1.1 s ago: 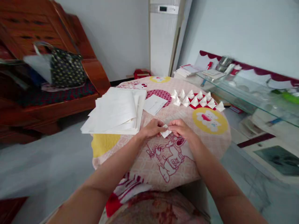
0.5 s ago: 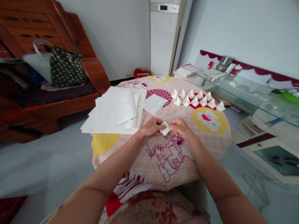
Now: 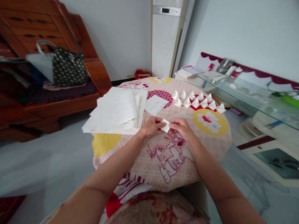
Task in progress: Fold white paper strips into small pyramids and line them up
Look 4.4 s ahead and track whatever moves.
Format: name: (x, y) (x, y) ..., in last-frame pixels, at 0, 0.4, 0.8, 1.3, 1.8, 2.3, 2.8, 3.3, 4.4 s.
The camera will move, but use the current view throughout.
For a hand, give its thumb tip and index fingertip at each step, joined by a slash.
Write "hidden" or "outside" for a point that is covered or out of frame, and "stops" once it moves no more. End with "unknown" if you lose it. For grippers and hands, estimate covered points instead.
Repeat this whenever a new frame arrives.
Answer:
left hand: (167, 124)/(165, 127) (167, 125)/(166, 125) (166, 124)/(164, 124) (165, 126)/(166, 125) (161, 125)/(164, 125) (161, 131)/(162, 133) (160, 132)/(160, 134) (162, 127)/(160, 130) (162, 127)/(160, 129)
right hand: (169, 125)/(170, 127) (167, 126)/(170, 128) (168, 125)/(169, 128) (168, 127)/(171, 130) (172, 124)/(169, 126) (168, 132)/(168, 136) (168, 133)/(170, 137) (169, 129)/(172, 134) (168, 131)/(171, 133)

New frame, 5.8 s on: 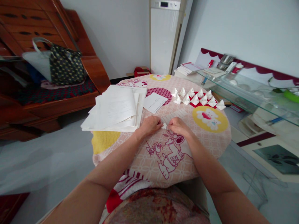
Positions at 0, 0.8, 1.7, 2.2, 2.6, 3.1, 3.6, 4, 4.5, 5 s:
left hand: (162, 124)/(158, 126) (162, 124)/(158, 125) (163, 125)/(161, 127) (165, 121)/(161, 126) (165, 129)/(164, 132) (165, 132)/(161, 134) (166, 126)/(164, 128) (164, 124)/(161, 127) (165, 125)/(161, 127) (165, 126)/(161, 128)
right hand: (169, 128)/(171, 131) (168, 129)/(169, 129) (167, 128)/(168, 126) (167, 123)/(170, 127) (168, 126)/(172, 129) (167, 128)/(172, 131) (167, 124)/(172, 128) (167, 123)/(172, 128) (166, 123)/(170, 128) (163, 123)/(169, 128)

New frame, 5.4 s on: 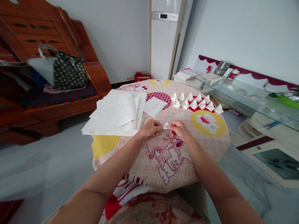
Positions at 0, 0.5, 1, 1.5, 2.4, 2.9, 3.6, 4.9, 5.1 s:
left hand: (163, 129)/(160, 131) (167, 128)/(162, 131) (164, 125)/(160, 129) (164, 124)/(160, 127) (165, 123)/(158, 129) (165, 121)/(161, 128) (164, 122)/(163, 123) (166, 126)/(166, 125) (166, 127)/(167, 125)
right hand: (166, 127)/(170, 132) (166, 128)/(171, 133) (167, 128)/(169, 132) (166, 127)/(170, 133) (167, 126)/(171, 132) (166, 126)/(169, 132) (167, 128)/(164, 123) stops

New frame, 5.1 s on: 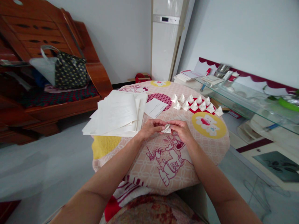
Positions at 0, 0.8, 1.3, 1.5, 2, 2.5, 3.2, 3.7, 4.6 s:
left hand: (167, 129)/(167, 126) (162, 127)/(165, 124) (164, 130)/(164, 129) (164, 129)/(165, 129) (162, 128)/(164, 128) (161, 126)/(162, 127) (157, 128)/(160, 126) (157, 127)/(159, 126) (157, 126)/(160, 123)
right hand: (169, 127)/(167, 123) (166, 129)/(163, 129) (167, 130)/(166, 130) (168, 129)/(167, 130) (170, 129)/(167, 130) (170, 129)/(168, 129) (169, 128)/(168, 131) stops

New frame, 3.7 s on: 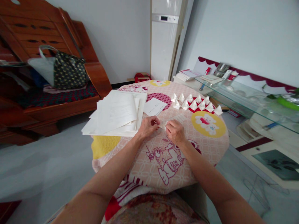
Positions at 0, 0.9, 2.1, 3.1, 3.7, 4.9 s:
right hand: (168, 127)/(166, 132) (167, 127)/(165, 132) (166, 128)/(165, 132) (168, 128)/(166, 128) (169, 129)/(164, 126) (168, 129)/(164, 124)

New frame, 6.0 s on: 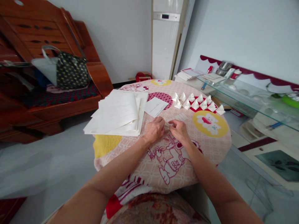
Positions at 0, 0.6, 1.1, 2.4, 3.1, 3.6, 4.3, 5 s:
small white folded paper pyramid: (167, 126) (168, 129) (167, 129) (179, 116) (183, 113) stops
left hand: (161, 127)/(163, 127) (162, 128)/(165, 129) (160, 129)/(164, 127) (162, 122)/(161, 120) (161, 123)/(161, 121) (158, 122)/(160, 122) stops
right hand: (170, 127)/(167, 124) (172, 128)/(169, 127) (170, 125)/(169, 127) (184, 120)/(181, 120) (187, 117)/(184, 117) (187, 116)/(183, 116) (188, 115)/(184, 115) (190, 115)/(186, 116)

